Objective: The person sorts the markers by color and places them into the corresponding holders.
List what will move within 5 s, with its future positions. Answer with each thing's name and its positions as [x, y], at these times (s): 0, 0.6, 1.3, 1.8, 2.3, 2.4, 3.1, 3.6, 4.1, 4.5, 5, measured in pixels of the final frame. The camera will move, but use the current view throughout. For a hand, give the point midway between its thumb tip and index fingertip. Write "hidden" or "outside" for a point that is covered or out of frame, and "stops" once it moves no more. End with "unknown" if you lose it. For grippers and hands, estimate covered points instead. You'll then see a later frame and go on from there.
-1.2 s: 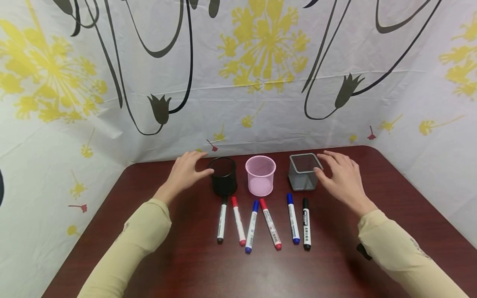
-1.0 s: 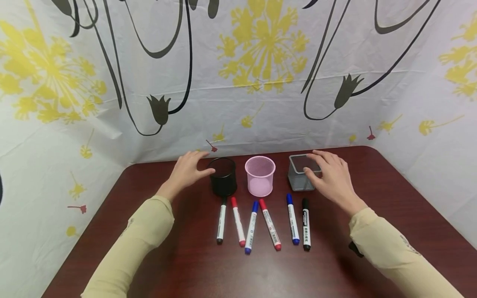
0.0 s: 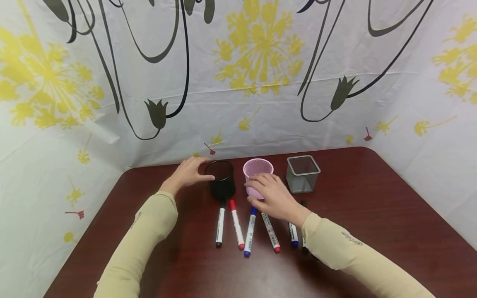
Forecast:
right hand: [251, 191] [229, 218] [226, 231] [225, 233] [224, 234] [224, 234] [222, 235] [216, 237] [214, 238] [214, 231] [218, 216]

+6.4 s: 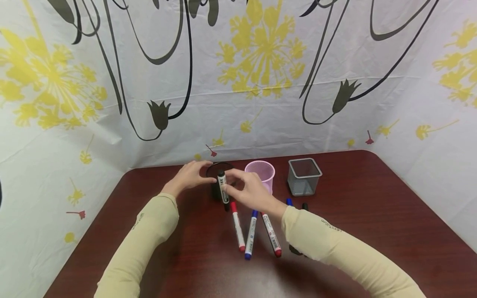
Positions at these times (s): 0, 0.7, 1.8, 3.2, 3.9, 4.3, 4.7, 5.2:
black-capped white marker: [224, 190] [226, 176] [227, 159] [222, 144] [218, 144] [218, 148] [219, 154] [219, 161]
right hand: [225, 182] [228, 168] [229, 149] [223, 134] [219, 134] [218, 137] [219, 144] [221, 151]

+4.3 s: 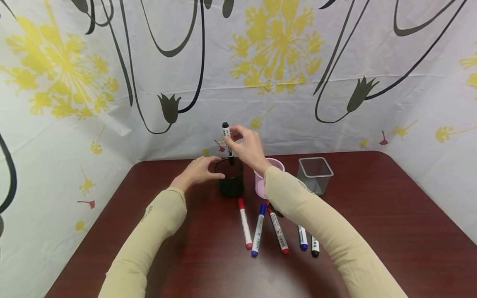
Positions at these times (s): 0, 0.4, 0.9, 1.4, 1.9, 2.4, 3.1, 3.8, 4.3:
black-capped white marker: [229, 144] [229, 151] [229, 158] [230, 166] [230, 172] [229, 175] stops
right hand: [230, 134] [230, 140] [231, 148] [231, 156] [231, 163] [231, 166] [233, 164] [238, 158] [245, 163]

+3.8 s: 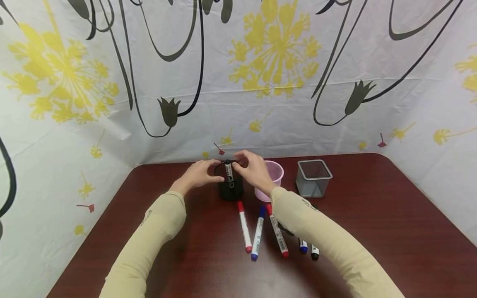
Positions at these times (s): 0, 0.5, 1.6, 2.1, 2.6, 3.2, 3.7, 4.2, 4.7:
right hand: [238, 160] [244, 165] [273, 190] [283, 205] [299, 223] [317, 238] [322, 244] stops

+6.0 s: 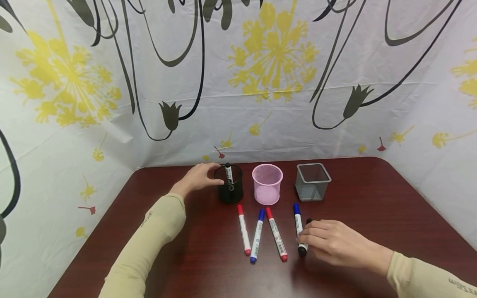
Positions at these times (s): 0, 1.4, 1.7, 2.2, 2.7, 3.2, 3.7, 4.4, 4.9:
black-capped white marker: [306, 237] [285, 227] [279, 221] [269, 213] [258, 200] [253, 188] [246, 174] [241, 153] [238, 146]
right hand: [308, 243] [289, 224] [284, 216] [272, 208] [262, 195] [257, 180] [250, 166] [244, 143] [241, 135]

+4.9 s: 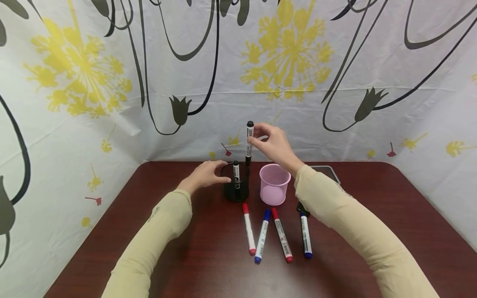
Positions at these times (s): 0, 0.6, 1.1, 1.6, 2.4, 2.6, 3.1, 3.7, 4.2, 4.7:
black-capped white marker: [249, 144] [244, 143] [240, 151] [239, 160] [239, 174] [239, 175] [239, 178] [235, 180] stops
right hand: [252, 134] [247, 133] [243, 141] [240, 150] [241, 166] [240, 167] [240, 171] [242, 169] [252, 167] [269, 167]

